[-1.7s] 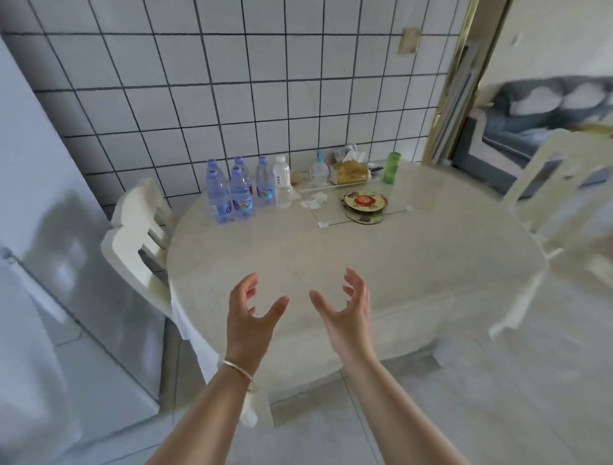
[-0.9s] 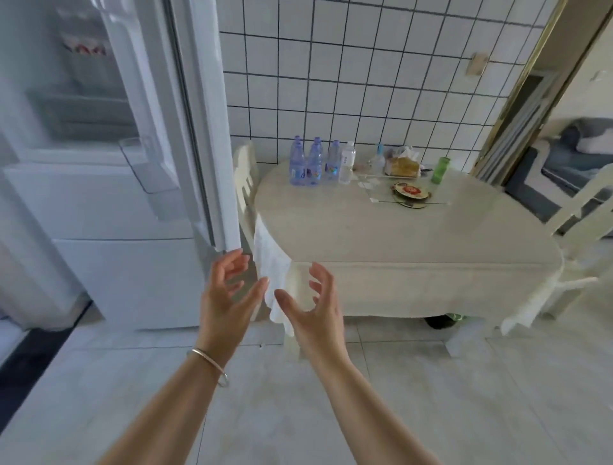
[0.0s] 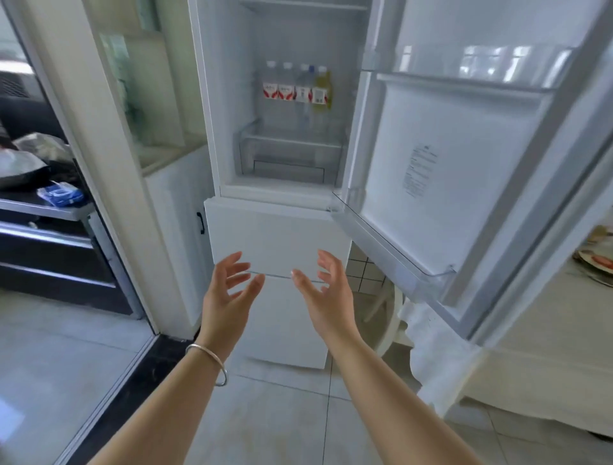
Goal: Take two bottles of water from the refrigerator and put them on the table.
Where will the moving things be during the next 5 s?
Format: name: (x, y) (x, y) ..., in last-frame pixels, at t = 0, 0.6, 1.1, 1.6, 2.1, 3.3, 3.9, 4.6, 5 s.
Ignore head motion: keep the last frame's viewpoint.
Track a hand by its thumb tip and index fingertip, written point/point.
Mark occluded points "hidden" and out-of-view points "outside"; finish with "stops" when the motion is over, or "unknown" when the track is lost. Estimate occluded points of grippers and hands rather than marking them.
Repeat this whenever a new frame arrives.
clear water bottle with red-white label: (270, 94) (270, 94) (270, 94) (270, 94) (274, 91) (266, 92) (266, 144) (472, 418) outside
clear water bottle with red-white label: (286, 96) (286, 96) (286, 96) (286, 96) (288, 93) (286, 96) (289, 158) outside outside
left hand: (260, 274)/(245, 252) (249, 152)/(242, 141) (260, 116)/(257, 110) (272, 96)/(268, 94) (275, 73)/(269, 72) (272, 70)/(265, 71) (273, 111)/(276, 117) (560, 377)/(548, 374) outside
right hand: (293, 269)/(315, 247) (261, 151)/(276, 147) (273, 118)/(282, 118) (281, 85)/(291, 85) (281, 72)/(294, 63) (277, 70)/(282, 69) (286, 115)/(289, 122) (611, 441)/outside outside

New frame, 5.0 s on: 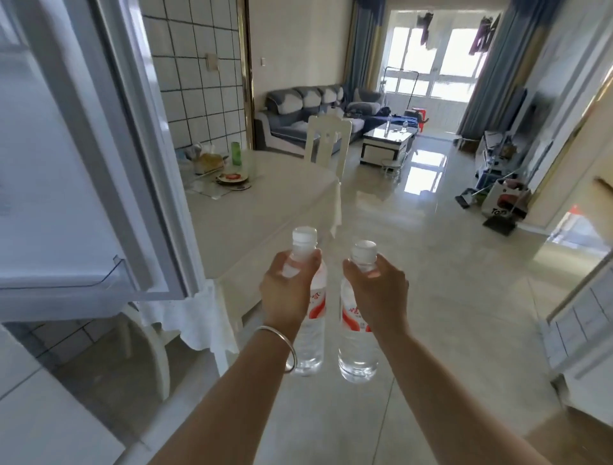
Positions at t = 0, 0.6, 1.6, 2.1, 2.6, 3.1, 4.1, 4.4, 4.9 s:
clear water bottle with red-white label: (306, 302) (271, 200) (182, 174) (158, 172) (157, 178) (158, 180) stops
clear water bottle with red-white label: (360, 313) (302, 195) (200, 168) (172, 167) (171, 173) (173, 176) stops
left hand: (317, 248)/(310, 254) (272, 168)/(267, 173) (179, 158)/(172, 158) (159, 160)/(150, 161) (158, 167)/(149, 167) (162, 168)/(147, 170) (211, 166)/(191, 167) (238, 170)/(220, 169) (279, 183)/(265, 173)
right hand: (348, 257)/(355, 270) (291, 167)/(296, 171) (185, 150)/(188, 154) (162, 154)/(164, 158) (161, 161)/(163, 165) (162, 164)/(166, 165) (218, 161)/(216, 158) (247, 163)/(245, 158) (292, 166)/(289, 159)

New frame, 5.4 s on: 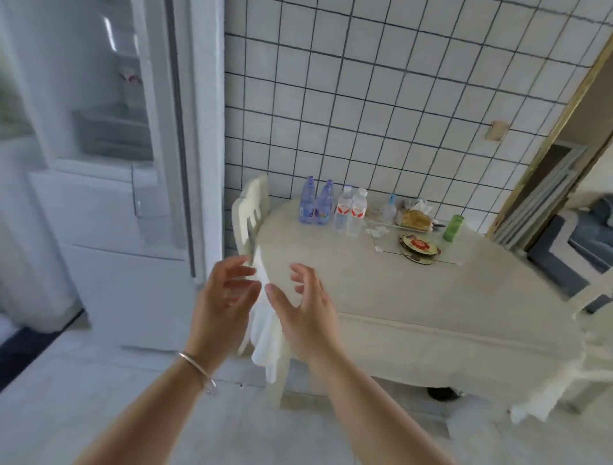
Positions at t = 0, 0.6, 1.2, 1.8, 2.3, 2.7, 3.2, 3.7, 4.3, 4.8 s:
clear water bottle with red-white label: hidden (158, 84) (158, 84) (158, 84) (158, 84) (158, 82) (156, 83) (120, 75) (63, 111) (92, 200)
clear water bottle with red-white label: hidden (173, 86) (173, 86) (173, 86) (173, 86) (173, 86) (174, 87) (130, 73) (52, 113) (68, 243)
left hand: (260, 283)/(252, 260) outside outside (75, 103)/(70, 91) (141, 91)/(139, 83) (158, 84)/(152, 75) (157, 79)/(160, 78) (121, 69)/(123, 68) (32, 99)/(75, 106) (56, 197)/(99, 195)
right hand: (269, 282)/(288, 259) outside/(33, 194) (11, 121)/(34, 122) (94, 99)/(105, 99) (150, 90)/(160, 90) (164, 86)/(184, 89) (162, 87)/(177, 86) (123, 72)/(131, 69) (59, 108)/(68, 105) (79, 217)/(106, 237)

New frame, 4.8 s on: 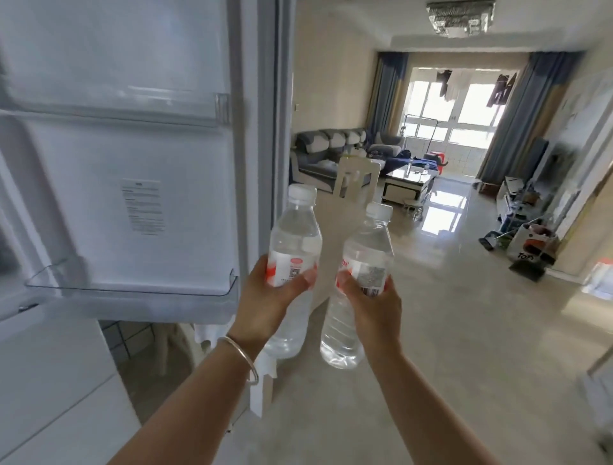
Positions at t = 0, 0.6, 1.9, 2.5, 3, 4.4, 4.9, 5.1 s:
clear water bottle with red-white label: (292, 272) (346, 219) (209, 218) (188, 220) (189, 220) (191, 226) stops
clear water bottle with red-white label: (359, 286) (388, 223) (230, 202) (206, 210) (205, 215) (208, 220) stops
left hand: (315, 273)/(298, 262) (361, 214)/(349, 216) (223, 215)/(210, 224) (201, 223)/(194, 220) (202, 223)/(196, 224) (268, 224)/(258, 221) (342, 244)/(332, 237) (363, 251)/(350, 243)
right hand: (335, 274)/(354, 270) (373, 219)/(386, 217) (226, 211)/(229, 207) (201, 221)/(207, 210) (199, 224)/(203, 217) (285, 211)/(282, 204) (362, 233)/(362, 226) (384, 242)/(382, 233)

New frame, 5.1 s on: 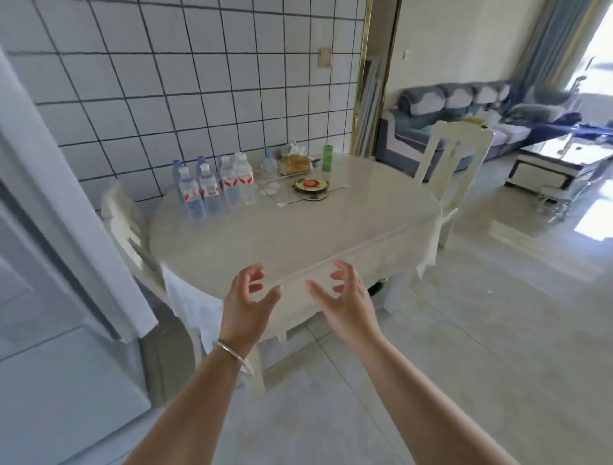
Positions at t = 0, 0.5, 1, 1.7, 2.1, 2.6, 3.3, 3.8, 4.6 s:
left hand: (279, 283)/(265, 265) (77, 457)/(61, 413) outside outside outside outside outside outside outside
right hand: (307, 278)/(333, 257) (120, 455)/(160, 382) outside outside outside outside outside outside outside

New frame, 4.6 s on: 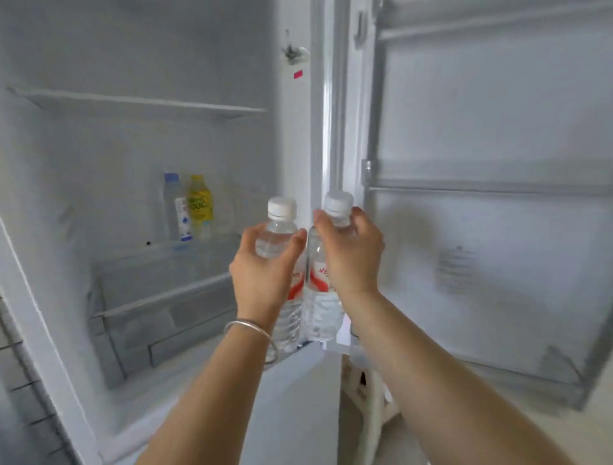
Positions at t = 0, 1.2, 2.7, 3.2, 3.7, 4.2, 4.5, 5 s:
clear water bottle with red-white label: (282, 278) outside (427, 262) (403, 263) stops
clear water bottle with red-white label: (329, 268) outside (439, 253) (415, 255) (415, 258) stops
left hand: (299, 229)/(280, 227) outside (432, 248)/(422, 247) (409, 251)/(399, 252) (411, 253)/(400, 249) (428, 252)/(409, 255) (474, 253)/(458, 250) (577, 279)/(554, 275)
right hand: (317, 208)/(324, 219) outside (433, 239)/(435, 240) (411, 245)/(412, 245) (412, 248)/(412, 249) (438, 246)/(434, 240) (481, 251)/(471, 243) (582, 270)/(559, 257)

